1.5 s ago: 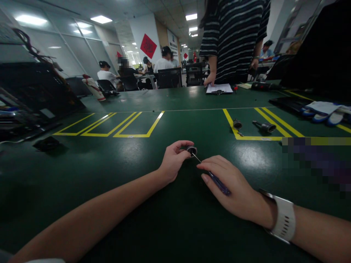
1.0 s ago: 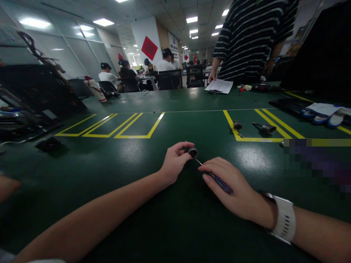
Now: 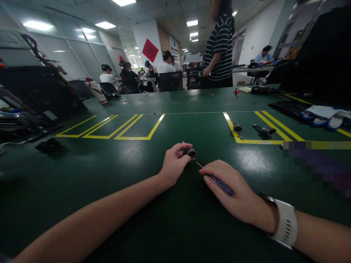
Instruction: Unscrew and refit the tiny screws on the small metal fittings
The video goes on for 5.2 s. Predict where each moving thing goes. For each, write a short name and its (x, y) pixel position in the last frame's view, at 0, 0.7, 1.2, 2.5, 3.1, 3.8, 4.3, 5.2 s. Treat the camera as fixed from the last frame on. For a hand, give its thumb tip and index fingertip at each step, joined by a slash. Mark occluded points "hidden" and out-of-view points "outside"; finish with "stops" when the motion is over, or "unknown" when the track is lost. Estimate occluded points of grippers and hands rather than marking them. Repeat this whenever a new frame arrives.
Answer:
purple-handled screwdriver: (216, 180) (217, 180) (214, 177) (212, 180) (221, 177) (226, 172) (228, 190) (222, 179)
tiny metal washer: hidden hidden hidden hidden hidden (202, 187) (196, 179) (194, 179)
right hand: (208, 179)/(200, 178) (208, 179)/(199, 175) (206, 175)/(195, 170) (206, 178)/(194, 171) (211, 176)/(204, 179) (211, 160)/(220, 181) (210, 180)/(213, 194) (207, 174)/(208, 188)

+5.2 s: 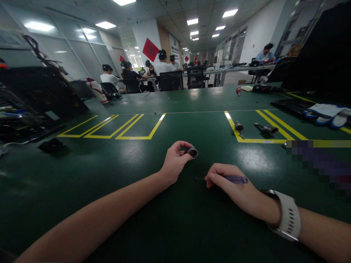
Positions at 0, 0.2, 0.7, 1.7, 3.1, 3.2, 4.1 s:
purple-handled screwdriver: (224, 179) (229, 190) (223, 186) (217, 183) (218, 183) (218, 183) (216, 180)
cylindrical metal fitting: (192, 153) (193, 152) (194, 153) (197, 159) (197, 158) (197, 158) (184, 149)
tiny metal washer: (196, 178) (205, 185) hidden hidden hidden hidden hidden
left hand: (195, 156)/(191, 147) (195, 156)/(191, 147) (195, 156)/(195, 146) (194, 159)/(202, 153) (196, 158)/(202, 151) (196, 158)/(202, 151) (185, 152)/(189, 144)
right hand: (208, 173)/(209, 188) (212, 183)/(218, 198) (211, 179)/(205, 182) (207, 179)/(202, 179) (208, 178)/(203, 180) stops

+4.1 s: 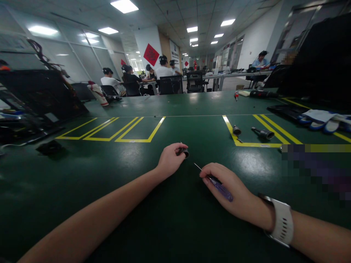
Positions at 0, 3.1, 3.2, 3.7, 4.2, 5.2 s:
purple-handled screwdriver: (214, 183) (266, 226) (235, 183) (227, 171) (214, 187) (219, 181)
cylindrical metal fitting: (184, 153) (151, 138) (151, 139) (185, 154) (190, 164) (191, 167)
left hand: (184, 155)/(188, 148) (152, 142)/(154, 138) (150, 144)/(155, 140) (190, 159)/(188, 152) (198, 165)/(193, 166) (197, 165)/(194, 168)

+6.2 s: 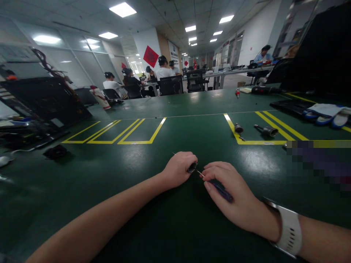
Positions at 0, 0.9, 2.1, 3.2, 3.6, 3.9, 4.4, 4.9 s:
purple-handled screwdriver: (214, 185) (217, 177) (213, 168) stops
right hand: (210, 186)/(204, 184) (210, 173)/(203, 177) (213, 162)/(209, 169) (212, 166)/(206, 171) (213, 163)/(210, 170) stops

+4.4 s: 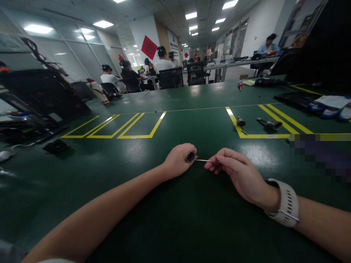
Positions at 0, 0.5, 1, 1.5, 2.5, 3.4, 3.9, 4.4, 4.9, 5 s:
tiny metal washer: hidden hidden (198, 156) (199, 158) (196, 165) (200, 170) stops
left hand: (197, 158)/(193, 159) (194, 156)/(193, 158) (193, 155)/(192, 155) (195, 154)/(192, 154) (196, 155)/(192, 155) (201, 166)/(197, 164) (198, 157)/(196, 153) (199, 161)/(196, 159) (200, 158)/(192, 158) (200, 157)/(191, 157)
right hand: (217, 156)/(213, 163) (217, 156)/(214, 163) (220, 153)/(215, 160) (215, 156)/(212, 164) (218, 156)/(215, 168) (219, 154)/(217, 165) (215, 169)/(212, 169) (211, 166)/(208, 169) (208, 167)/(203, 167) (209, 167)/(203, 166)

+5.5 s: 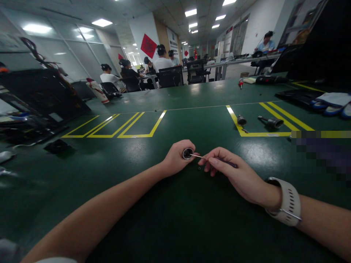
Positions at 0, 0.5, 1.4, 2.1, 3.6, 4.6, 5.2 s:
purple-handled screwdriver: (216, 161) (214, 158) (216, 158) (227, 159) (216, 167) (213, 167) (220, 167)
right hand: (210, 159)/(205, 162) (211, 157)/(206, 160) (218, 152)/(215, 158) (223, 151)/(221, 160) (209, 168)/(203, 168) (208, 172)/(202, 171) (212, 166)/(207, 171)

